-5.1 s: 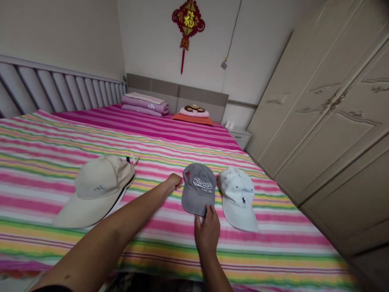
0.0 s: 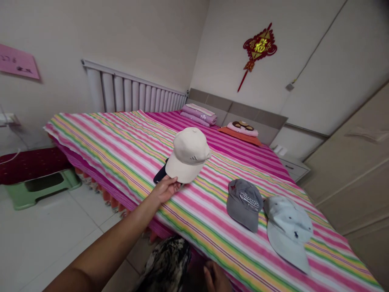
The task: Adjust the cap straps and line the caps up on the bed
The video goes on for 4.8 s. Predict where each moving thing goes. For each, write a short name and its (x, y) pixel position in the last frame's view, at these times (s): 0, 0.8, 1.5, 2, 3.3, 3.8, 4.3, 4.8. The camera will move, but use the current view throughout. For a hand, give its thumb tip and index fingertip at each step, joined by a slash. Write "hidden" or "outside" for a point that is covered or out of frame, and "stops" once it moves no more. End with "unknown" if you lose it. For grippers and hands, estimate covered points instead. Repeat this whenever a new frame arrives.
beige Adidas cap: (188, 154) (203, 254) (211, 282) (210, 287) outside outside outside outside
left hand: (179, 179)/(177, 171) (175, 225)/(180, 227) (182, 241)/(189, 235) (187, 245)/(197, 241) (222, 273)/(224, 262) (228, 265)/(227, 266) (229, 265)/(233, 266) (231, 277)/(227, 252)
right hand: (206, 265)/(204, 269) (244, 240)/(236, 232) (266, 283)/(252, 273) outside/(257, 284) outside outside (233, 279)/(233, 263) (231, 263)/(230, 256)

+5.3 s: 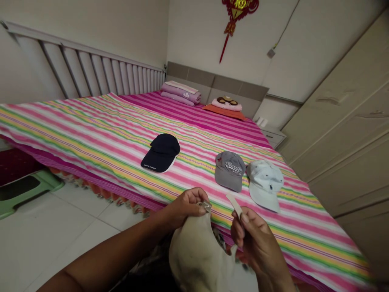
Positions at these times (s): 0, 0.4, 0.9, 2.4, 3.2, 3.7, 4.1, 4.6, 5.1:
left hand: (206, 213)/(206, 202) (201, 207)/(204, 199) (201, 209)/(204, 201) (209, 215)/(209, 205) (210, 215)/(211, 206) stops
right hand: (240, 212)/(236, 219) (221, 208)/(225, 222) (214, 211)/(219, 223) (213, 211)/(216, 221) (214, 210)/(216, 221) (213, 213)/(217, 222) (215, 211)/(217, 220) (216, 211)/(218, 219) (211, 216)/(216, 218)

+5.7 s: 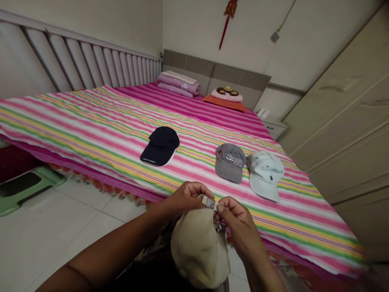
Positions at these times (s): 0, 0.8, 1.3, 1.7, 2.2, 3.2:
left hand: (211, 205)/(212, 198) (210, 200)/(207, 204) (205, 198)/(200, 200) (209, 193)/(206, 201) (213, 204)/(204, 204) (216, 211)/(206, 215)
right hand: (216, 204)/(219, 212) (213, 213)/(212, 207) (213, 213)/(214, 212) (214, 214)/(216, 215) (225, 203)/(220, 217) (216, 212)/(216, 219)

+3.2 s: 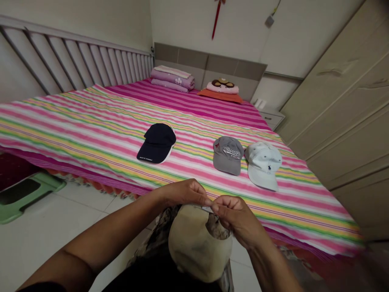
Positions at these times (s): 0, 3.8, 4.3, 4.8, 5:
beige Adidas cap: (199, 243) hidden (214, 199) (200, 184) (198, 165)

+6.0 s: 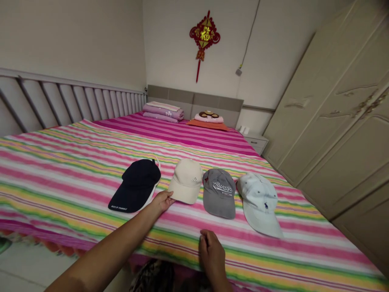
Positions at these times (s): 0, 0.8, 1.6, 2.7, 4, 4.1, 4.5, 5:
beige Adidas cap: (186, 180) (183, 183) (173, 190) stops
navy cap: (137, 184) (137, 184) (137, 184) (110, 185) (183, 233) (188, 249) (197, 277) outside
left hand: (173, 193)/(173, 187) (171, 197)/(168, 191) (132, 216)/(133, 219) (94, 208)/(87, 216) (156, 290)/(161, 266) unknown
right hand: (204, 236)/(200, 233) (204, 237)/(200, 233) (203, 238)/(201, 234) (202, 238)/(201, 234) (220, 222)/(202, 219) (220, 227)/(209, 223) (226, 253)/(220, 247) outside/(246, 269)

